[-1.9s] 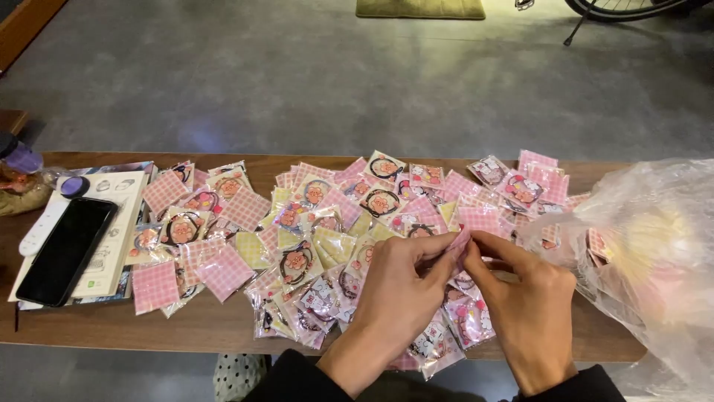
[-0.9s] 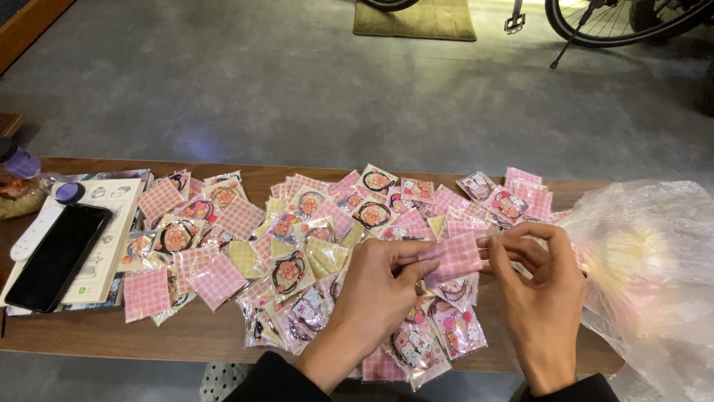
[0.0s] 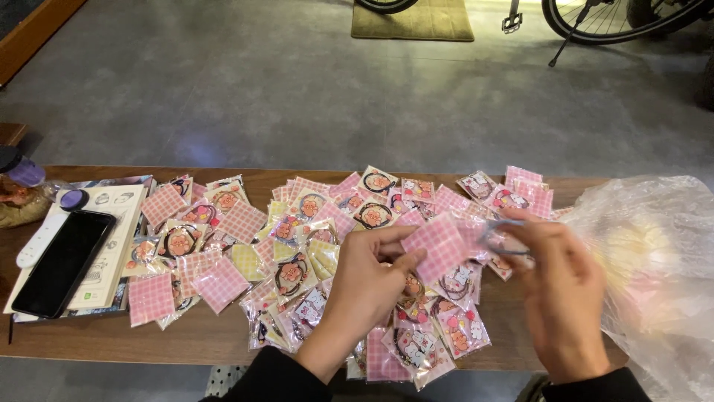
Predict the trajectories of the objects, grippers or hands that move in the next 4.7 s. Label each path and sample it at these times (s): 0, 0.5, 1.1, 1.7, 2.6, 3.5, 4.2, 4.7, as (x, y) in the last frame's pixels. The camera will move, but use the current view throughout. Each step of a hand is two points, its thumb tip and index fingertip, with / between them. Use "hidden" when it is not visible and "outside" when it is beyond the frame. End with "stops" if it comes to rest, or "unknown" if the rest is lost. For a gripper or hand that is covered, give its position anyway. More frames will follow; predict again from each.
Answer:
pink gingham packet: (436, 248) (449, 253) (457, 259) (446, 265) (464, 280) (503, 303) (620, 274) (590, 276)
blue hair tie: (499, 238) (509, 290) (503, 264) (501, 266) hidden (473, 299) hidden hidden
left hand: (425, 258)/(422, 230) (444, 266)/(430, 244) (451, 266)/(456, 257) (442, 243)/(423, 280) (470, 294)/(455, 323) (486, 292)/(473, 283) (471, 282)/(464, 267) (453, 267)/(455, 257)
right hand: (522, 228)/(515, 239) (495, 236)/(493, 226) (463, 244)/(460, 254) (467, 247)/(452, 250) (487, 239)/(454, 235) (488, 293)/(478, 295) (596, 280)/(605, 281) (457, 338)/(478, 333)

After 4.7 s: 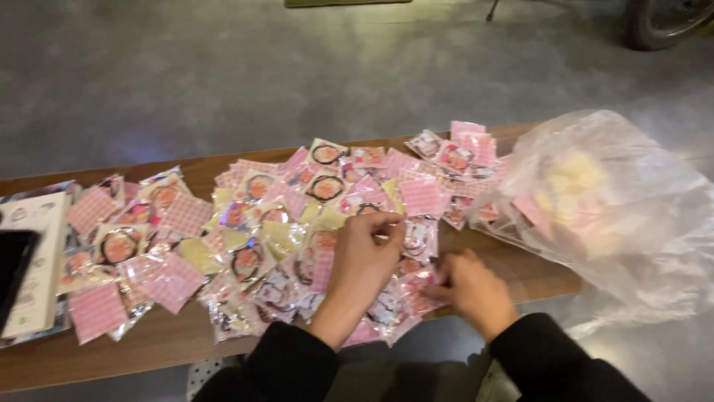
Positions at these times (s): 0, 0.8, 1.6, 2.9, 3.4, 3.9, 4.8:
pink gingham packet: (422, 290) (399, 214) (385, 214) (407, 225) (407, 221) (401, 217) (406, 213)
left hand: (406, 225)/(408, 215) (395, 215)/(392, 199) (390, 229)/(390, 190) (402, 232)/(399, 199) (403, 239)/(396, 206) (396, 231)/(394, 204) (398, 236)/(385, 203)
right hand: (424, 292)/(442, 285) (402, 223)/(399, 194) (403, 235)/(404, 207) (420, 215)/(425, 197) (440, 199)/(450, 187) (419, 203)/(408, 209) (488, 169)/(481, 190)

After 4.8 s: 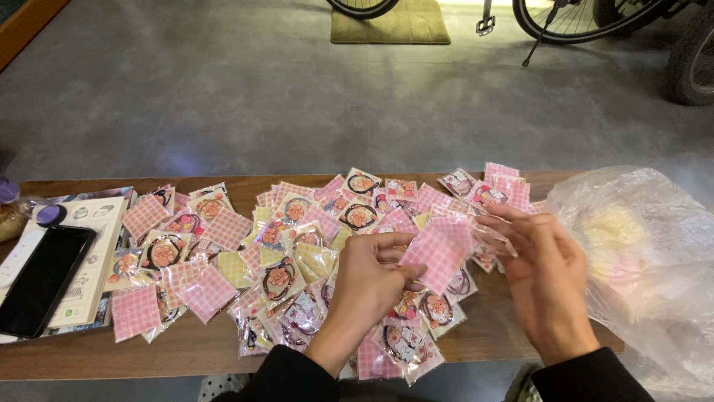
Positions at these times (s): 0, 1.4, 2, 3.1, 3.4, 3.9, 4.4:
pink gingham packet: (438, 251) (454, 248) (425, 267) (437, 286) (440, 287) (498, 278) (584, 267)
pink hair tie: (493, 237) (489, 248) (471, 257) hidden hidden hidden hidden
left hand: (427, 272)/(415, 238) (444, 257)/(442, 250) (423, 251)/(423, 256) (430, 255)/(433, 248) (443, 263)/(441, 262) (458, 278)/(441, 251) (442, 273)/(434, 250)
right hand: (522, 216)/(514, 236) (456, 233)/(475, 259) (435, 247)/(432, 261) (449, 249)/(420, 243) (443, 248)/(452, 284) (514, 289)/(506, 288) (606, 281)/(599, 279)

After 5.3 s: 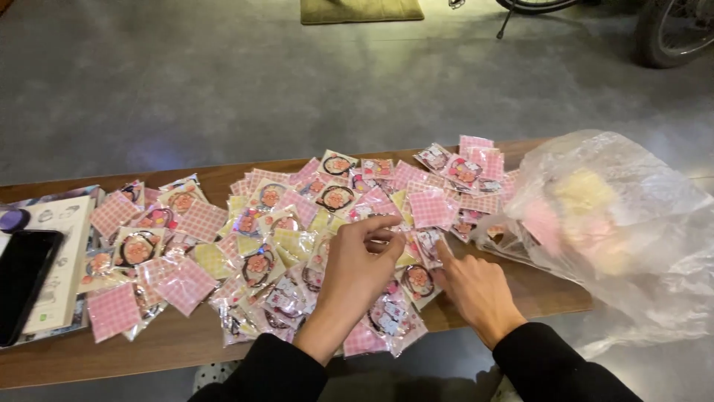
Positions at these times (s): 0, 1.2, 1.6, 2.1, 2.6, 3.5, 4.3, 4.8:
peach and white checked packet: (432, 246) (408, 223) (416, 223) (425, 221) (416, 216) (409, 220) (417, 223) (409, 234)
left hand: (404, 237)/(404, 219) (421, 227)/(423, 218) (425, 233)/(434, 228) (417, 236)/(385, 265) (410, 227)/(409, 219) (415, 225)/(406, 216) (420, 229)/(422, 221) (409, 214)/(410, 219)
right hand: (438, 276)/(441, 240) (418, 236)/(419, 213) (423, 231)/(428, 211) (454, 213)/(457, 199) (448, 202)/(428, 200) (468, 204)/(462, 177) (427, 210)/(444, 217) (426, 212)/(423, 223)

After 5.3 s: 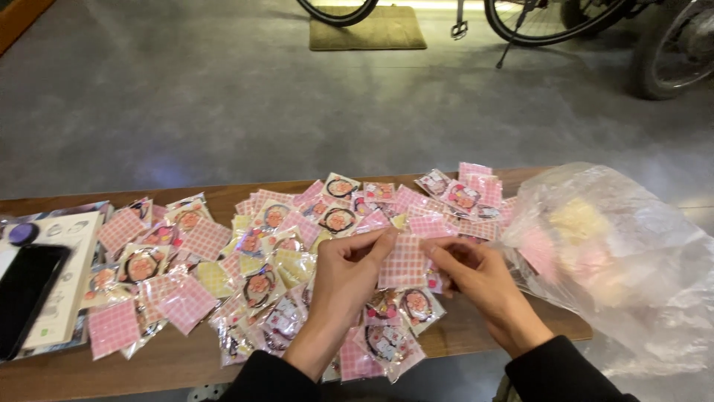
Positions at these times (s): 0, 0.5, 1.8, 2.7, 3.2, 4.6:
peach and white checked packet: (403, 260) (503, 271) (529, 253) hidden hidden hidden
yellow gingham packet: (418, 306) (418, 306) (418, 306) (436, 285) (390, 245) (419, 254)
left hand: (395, 235)/(394, 229) (389, 252)/(390, 239) (407, 258)/(405, 246) (402, 262)/(404, 262) (392, 245)/(396, 255) (412, 272)/(413, 255)
right hand: (427, 245)/(418, 251) (531, 275)/(531, 292) (524, 257)/(526, 275) (454, 297)/(464, 290) (403, 285)/(402, 243) (457, 236)/(451, 237)

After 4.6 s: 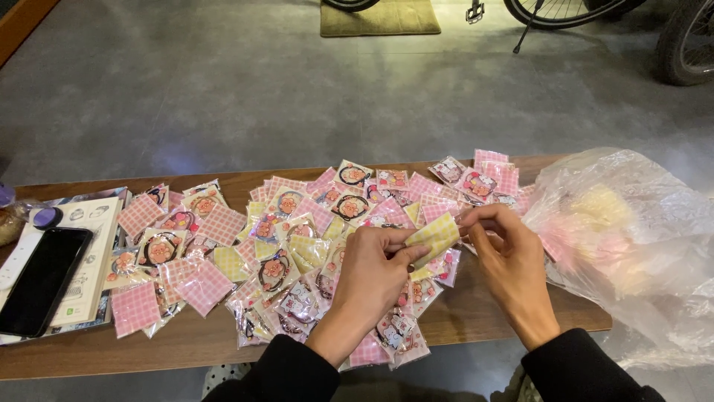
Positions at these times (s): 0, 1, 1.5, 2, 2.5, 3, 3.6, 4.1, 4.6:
yellow gingham packet: (433, 239) (426, 243) (428, 234) (436, 233) (417, 261) (421, 270) (548, 262) (583, 248) hidden
dark hair tie: hidden (514, 229) hidden hidden hidden hidden hidden (584, 259) hidden
left hand: (426, 258)/(427, 240) (420, 248)/(409, 221) (431, 244)/(428, 234) (431, 240)/(429, 239) (430, 234)/(419, 256) (416, 236)/(388, 270) (403, 229)/(417, 235) stops
right hand: (471, 223)/(465, 223) (521, 205)/(505, 206) (454, 221)/(442, 229) (445, 223)/(484, 254) (433, 242)/(432, 260) (436, 249)/(443, 276) (562, 272)/(572, 285) (599, 250)/(592, 243) (555, 227)/(558, 233)

